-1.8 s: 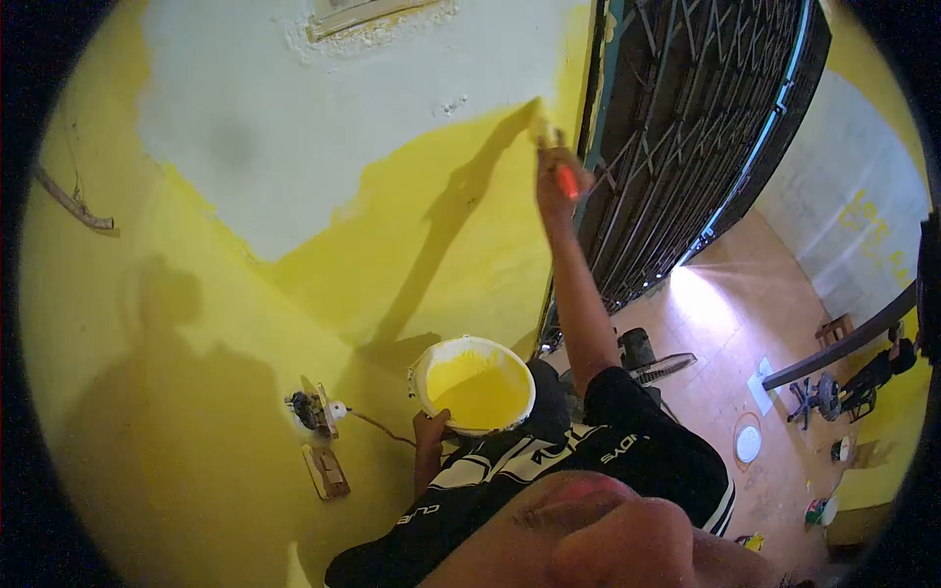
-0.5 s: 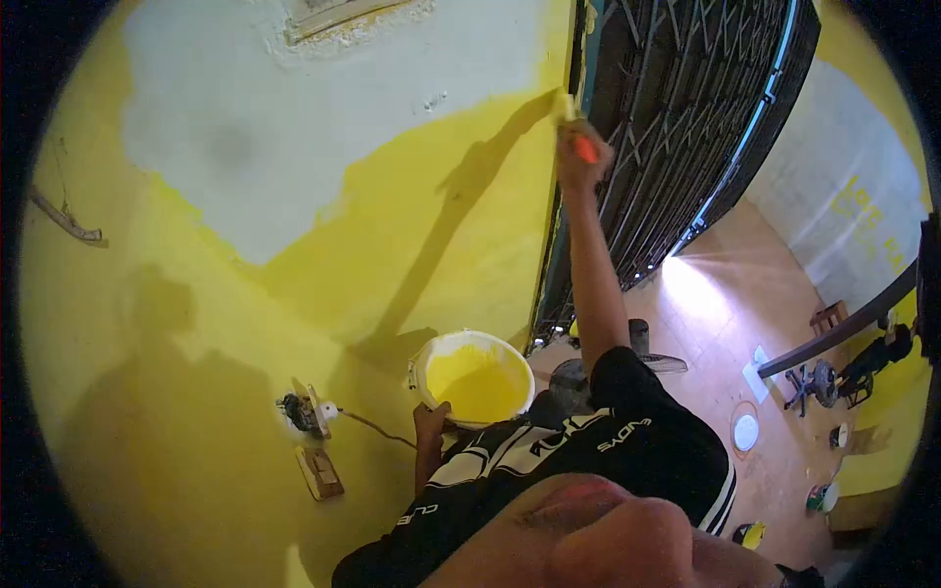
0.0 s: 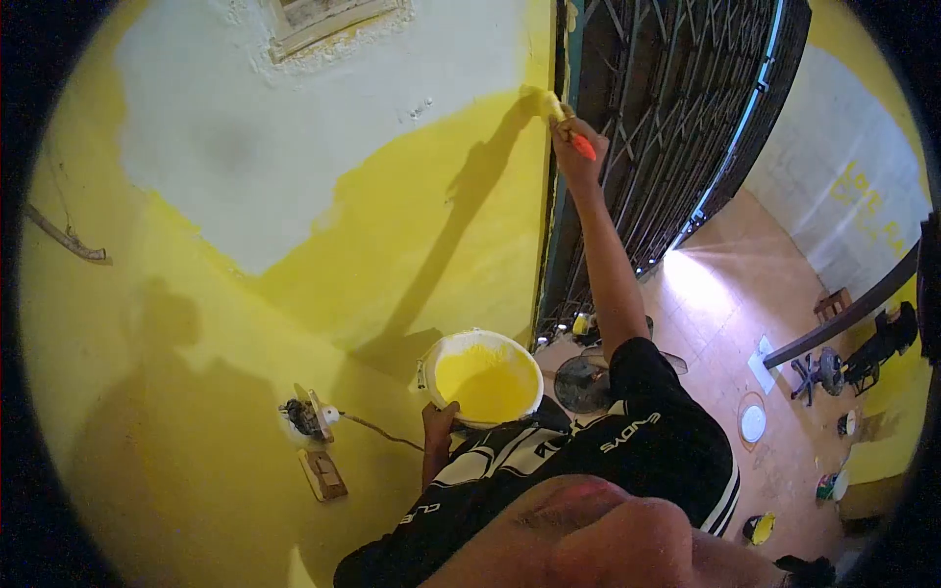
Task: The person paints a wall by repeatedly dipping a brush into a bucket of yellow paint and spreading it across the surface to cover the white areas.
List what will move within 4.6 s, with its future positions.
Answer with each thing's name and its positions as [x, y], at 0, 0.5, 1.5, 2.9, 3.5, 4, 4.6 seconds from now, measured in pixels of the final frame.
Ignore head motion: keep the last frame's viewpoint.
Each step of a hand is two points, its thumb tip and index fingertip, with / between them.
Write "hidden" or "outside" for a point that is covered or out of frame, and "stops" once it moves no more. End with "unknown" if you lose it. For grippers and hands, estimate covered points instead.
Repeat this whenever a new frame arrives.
paintbrush with orange handle: [566, 125] [473, 165] [525, 142] [486, 238] [505, 353] [493, 366] [492, 377]
white bucket of yellow paint: [482, 379] [478, 379] [476, 373] [492, 376] [500, 372] [510, 371] [511, 371]
left hand: [456, 405]/[451, 398] [454, 405]/[448, 401] [450, 397]/[445, 393] [473, 402]/[467, 397] [478, 400]/[471, 396] [485, 398]/[479, 391] [485, 401]/[482, 395]
right hand: [555, 121]/[561, 126] [476, 164]/[478, 169] [516, 145]/[520, 151] [470, 243]/[483, 252] [501, 354]/[506, 353] [491, 363]/[494, 362] [490, 373]/[497, 376]

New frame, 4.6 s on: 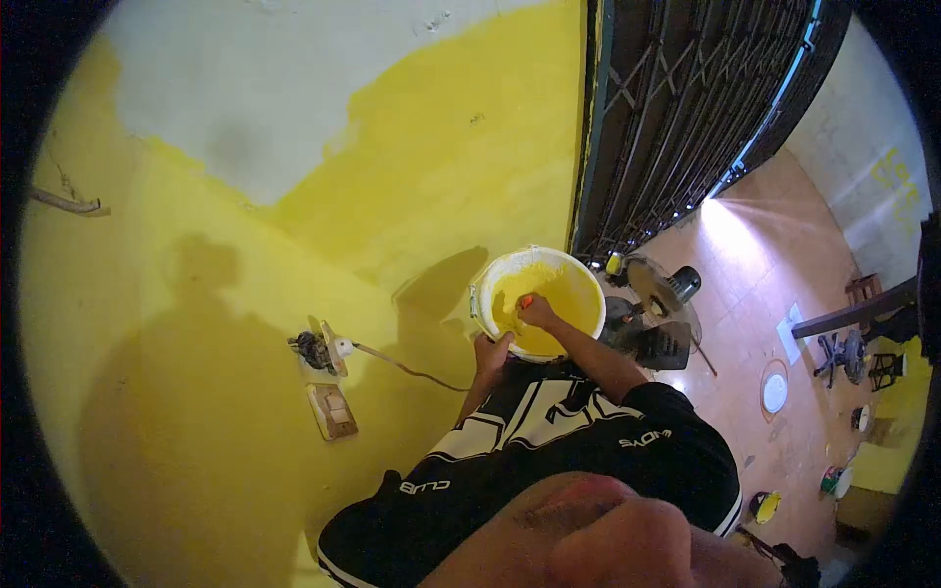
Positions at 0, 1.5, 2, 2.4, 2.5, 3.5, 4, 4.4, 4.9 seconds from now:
paintbrush with orange handle: [519, 310] [537, 244] [414, 169] [284, 213] [279, 215] [271, 227] [281, 240] [275, 234] [259, 243]
white bucket of yellow paint: [540, 304] [516, 313] [504, 317] [498, 317] stops
left hand: [511, 335]/[508, 330] [487, 339]/[483, 333] [484, 341]/[481, 337] [480, 339]/[476, 336] [480, 339]/[476, 335] [476, 341]/[466, 334] [475, 339]/[467, 331] stops
right hand: [518, 306]/[525, 310] [542, 241]/[555, 247] [406, 173]/[426, 187] [279, 218]/[294, 222] [275, 220]/[288, 223] [274, 231]/[280, 234] [277, 240]/[286, 244] [272, 239]/[278, 241] [262, 246]/[261, 245]

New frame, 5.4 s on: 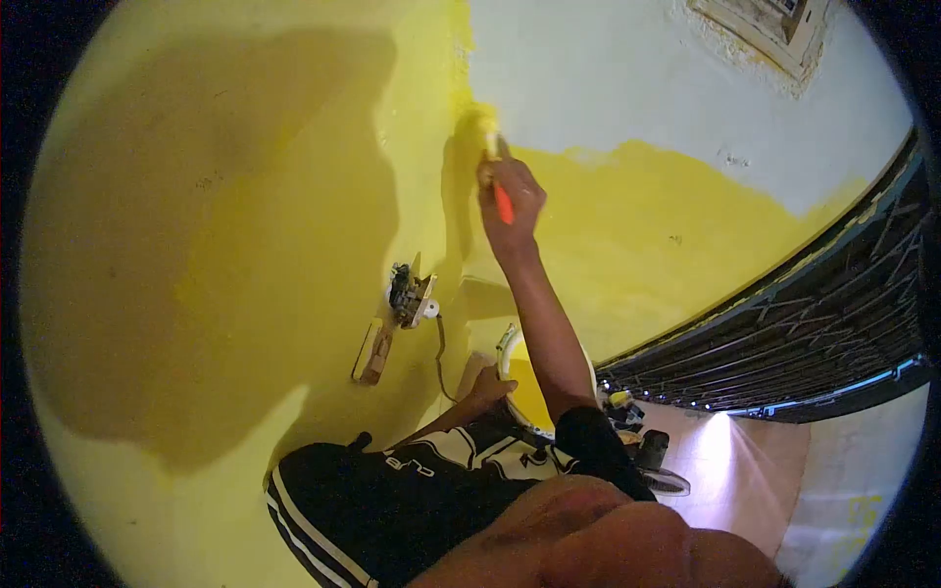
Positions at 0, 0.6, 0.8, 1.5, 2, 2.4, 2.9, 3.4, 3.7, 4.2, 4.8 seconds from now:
paintbrush with orange handle: [496, 168] [469, 169] [572, 206] [566, 195] [541, 191] [678, 246] [573, 216] [563, 208] [681, 245] [539, 192] [514, 196]
right hand: [494, 176]/[496, 173] [470, 186]/[471, 183] [561, 202]/[561, 211] [552, 197]/[553, 203] [537, 191]/[541, 201] [671, 224]/[661, 244] [573, 213]/[579, 216] [566, 202]/[566, 222] [671, 231]/[665, 239] [525, 182]/[532, 197] [500, 188]/[504, 197]

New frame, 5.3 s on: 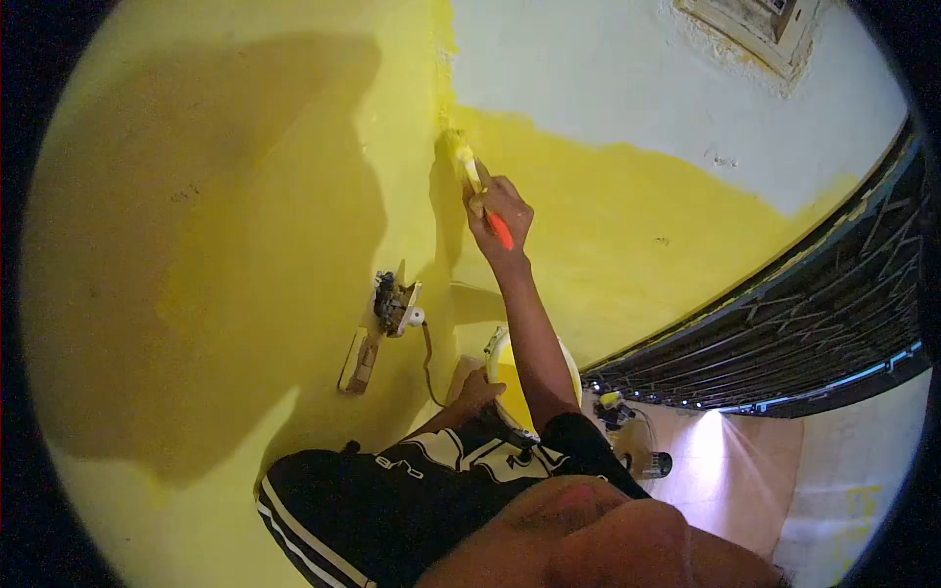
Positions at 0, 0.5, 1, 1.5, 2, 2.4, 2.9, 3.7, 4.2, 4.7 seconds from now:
paintbrush with orange handle: [479, 191] [470, 185] [500, 211] [502, 199] [472, 176] [612, 235] [503, 191] [597, 397] [582, 403] [560, 385]
white bucket of yellow paint: [531, 379] [527, 380] [528, 375] [539, 383] [540, 384] [542, 392] [542, 390] [546, 393] [566, 405] [568, 400]
left hand: [503, 387]/[502, 378] [501, 388]/[498, 377] [500, 384]/[495, 375] [509, 388]/[505, 381] [508, 386]/[503, 379] [510, 393]/[509, 388] [509, 389]/[506, 383] [507, 396]/[503, 389] [527, 407]/[523, 403] [528, 409]/[526, 406]
right hand: [471, 188]/[478, 199] [465, 187]/[472, 200] [493, 194]/[490, 211] [494, 201]/[499, 208] [469, 186]/[472, 187] [600, 224]/[601, 236] [501, 206]/[505, 205] [598, 391]/[600, 402] [584, 399]/[589, 404] [561, 382]/[563, 385]

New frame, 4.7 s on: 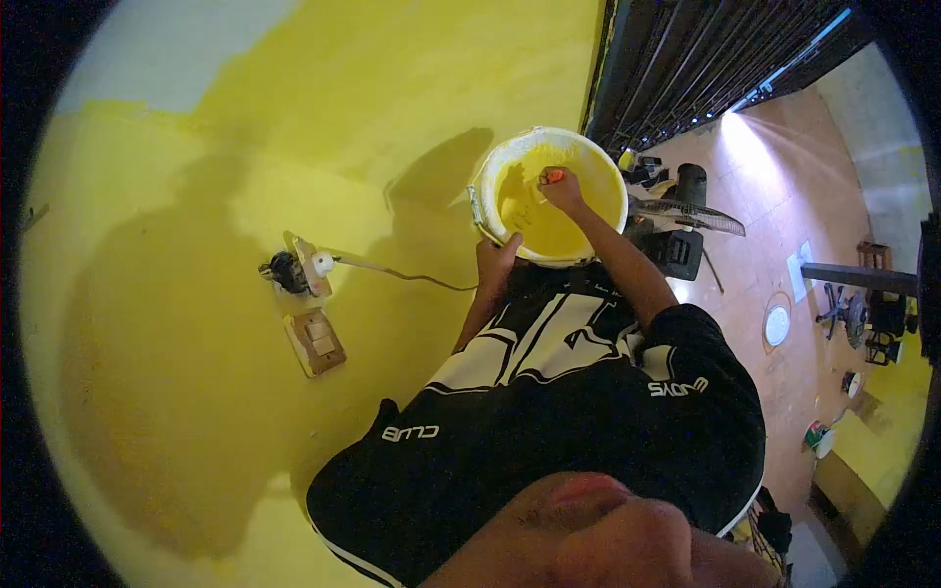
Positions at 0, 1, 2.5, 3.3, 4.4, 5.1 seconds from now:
paintbrush with orange handle: [543, 187] [529, 204] [562, 185] [582, 183] [576, 169] [573, 43]
white bucket of yellow paint: [551, 197] [552, 202] [546, 200] [536, 207] stops
left hand: [519, 236]/[518, 235] [518, 239]/[515, 240] [509, 235]/[504, 241] [503, 235]/[498, 238] [500, 236]/[497, 241] [504, 241]/[501, 245]
right hand: [541, 184]/[546, 185] [533, 191]/[538, 193] [562, 182]/[571, 183] [594, 174]/[584, 178] [581, 166]/[580, 164] [580, 45]/[599, 56]

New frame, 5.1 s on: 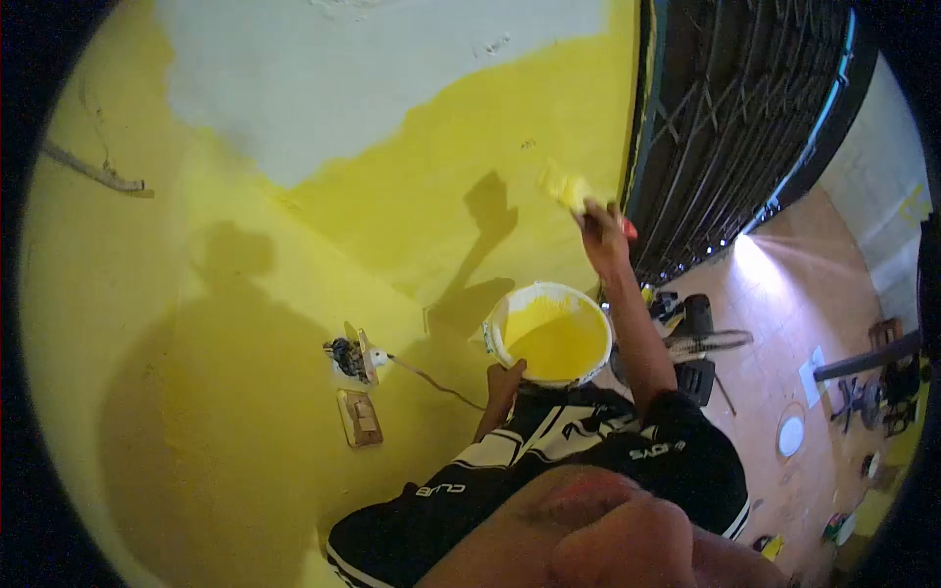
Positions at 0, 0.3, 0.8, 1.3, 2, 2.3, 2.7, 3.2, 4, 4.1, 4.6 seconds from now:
paintbrush with orange handle: [588, 204] [621, 109] [550, 89] [649, 74] [645, 73] [532, 107] [642, 81] [594, 90] [590, 68] [565, 83] [534, 100]
right hand: [594, 206]/[607, 214] [619, 103]/[633, 125] [542, 92]/[546, 100] [632, 66]/[638, 80] [631, 71]/[634, 80] [525, 103]/[535, 116] [629, 74]/[635, 90] [586, 77]/[593, 95] [582, 69]/[585, 72] [566, 80]/[570, 83] [536, 96]/[546, 105]

